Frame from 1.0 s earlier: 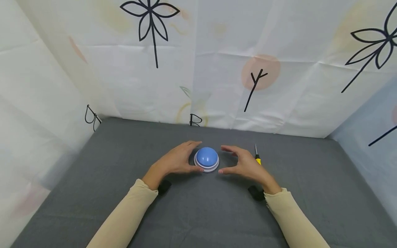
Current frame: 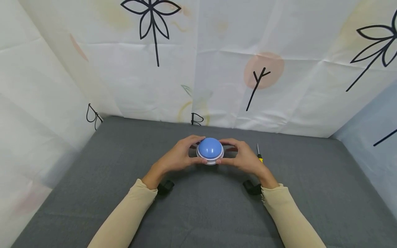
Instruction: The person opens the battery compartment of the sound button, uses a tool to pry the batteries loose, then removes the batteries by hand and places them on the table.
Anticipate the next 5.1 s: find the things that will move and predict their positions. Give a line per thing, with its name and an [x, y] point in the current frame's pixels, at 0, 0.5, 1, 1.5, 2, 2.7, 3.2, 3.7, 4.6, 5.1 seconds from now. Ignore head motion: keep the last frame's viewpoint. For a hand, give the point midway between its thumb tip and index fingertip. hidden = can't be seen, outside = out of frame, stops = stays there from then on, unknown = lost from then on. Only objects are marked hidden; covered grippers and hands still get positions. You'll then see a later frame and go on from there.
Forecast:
round blue and white sound button: [210, 151] [212, 148] [213, 145] [213, 141] [215, 140] [214, 140] [214, 148] [213, 159] [213, 169] [213, 169]
white battery cover: hidden hidden hidden hidden hidden [215, 132] [214, 140] [213, 152] [214, 162] [214, 162]
left hand: [206, 151] [205, 144] [208, 142] [205, 140] [204, 136] [207, 142] [208, 150] [208, 161] [209, 169] [209, 168]
right hand: [215, 153] [219, 148] [219, 149] [223, 143] [225, 138] [224, 138] [219, 150] [217, 161] [217, 171] [217, 170]

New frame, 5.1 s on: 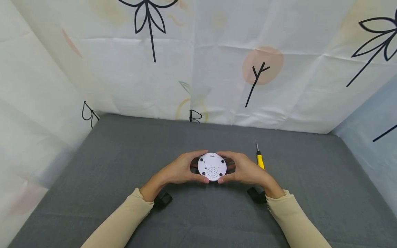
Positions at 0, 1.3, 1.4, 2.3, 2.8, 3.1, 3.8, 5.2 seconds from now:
white battery cover: [213, 160] [213, 162] [213, 162] [213, 163] [213, 163] [213, 163] [213, 164] [234, 158]
right hand: [216, 168] [214, 163] [214, 163] [216, 162] [217, 162] [215, 162] [216, 161] [236, 154]

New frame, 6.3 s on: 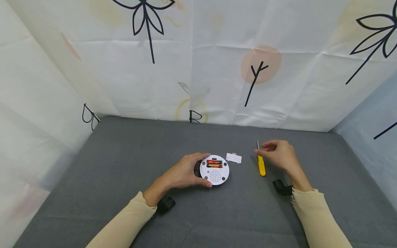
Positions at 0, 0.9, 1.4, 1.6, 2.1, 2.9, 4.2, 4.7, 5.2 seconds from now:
yellow-handled screwdriver: [261, 162] [261, 161] [259, 150] [258, 145] [259, 140] [259, 144] [250, 149] [247, 151] [243, 153]
right hand: [258, 150] [260, 162] [258, 153] [258, 149] [257, 143] [257, 144] [248, 148] [245, 153] [240, 157]

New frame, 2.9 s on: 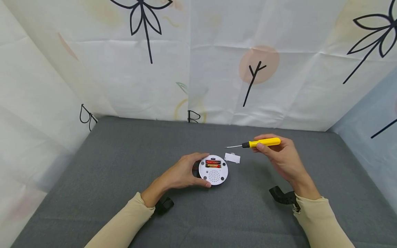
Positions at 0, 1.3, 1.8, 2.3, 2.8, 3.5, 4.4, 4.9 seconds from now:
yellow-handled screwdriver: [257, 143] [249, 149] [246, 150] [241, 153] [236, 159] [232, 161] [246, 154] [248, 150]
right hand: [256, 144] [247, 148] [243, 153] [239, 157] [231, 163] [227, 164] [243, 154] [246, 149]

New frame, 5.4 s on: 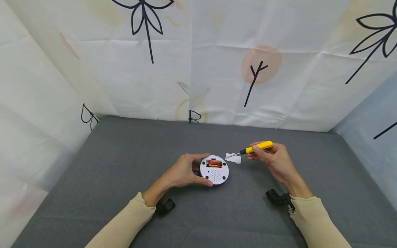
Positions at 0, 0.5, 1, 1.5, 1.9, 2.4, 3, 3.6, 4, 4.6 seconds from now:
round blue and white sound button: [214, 170] [213, 169] [209, 166] [207, 161] [206, 159] [205, 158] [206, 159] [212, 170] [214, 172] [214, 173]
yellow-handled screwdriver: [253, 149] [250, 148] [263, 143] [263, 143] [262, 144] [261, 145] [260, 144] [244, 151] [236, 157] [230, 161]
red and black battery: [215, 163] [214, 162] [213, 158] [210, 153] [210, 152] [254, 188] stops
red and black battery: [214, 166] [214, 165] [211, 161] [209, 156] [209, 156] [207, 154] [206, 156] [212, 166] [214, 168] [215, 170]
left hand: [211, 170] [211, 168] [209, 163] [207, 160] [205, 158] [202, 156] [204, 159] [210, 171] stops
right hand: [250, 149] [247, 149] [260, 143] [260, 143] [259, 144] [258, 144] [259, 144] [241, 152] [231, 158] [225, 163]

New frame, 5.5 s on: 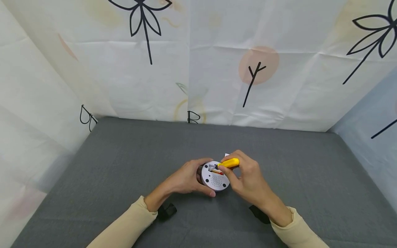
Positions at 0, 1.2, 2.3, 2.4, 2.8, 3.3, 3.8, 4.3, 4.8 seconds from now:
round blue and white sound button: [215, 176] [211, 171] [208, 169] [208, 168] [209, 168] [209, 168] [206, 165] stops
yellow-handled screwdriver: [227, 165] [243, 150] [241, 157] [239, 157] [234, 161] [236, 159] [239, 158] [241, 155] [247, 151]
red and black battery: [216, 172] [214, 170] [209, 171] [208, 171] [209, 170] [208, 170] [205, 167] [207, 166] [209, 167]
left hand: [216, 179] [204, 164] [206, 171] [206, 170] [207, 169] [206, 168] [203, 166] stops
right hand: [220, 167] [239, 150] [237, 158] [235, 160] [228, 166] [231, 163] [236, 158] [238, 154] [245, 152]

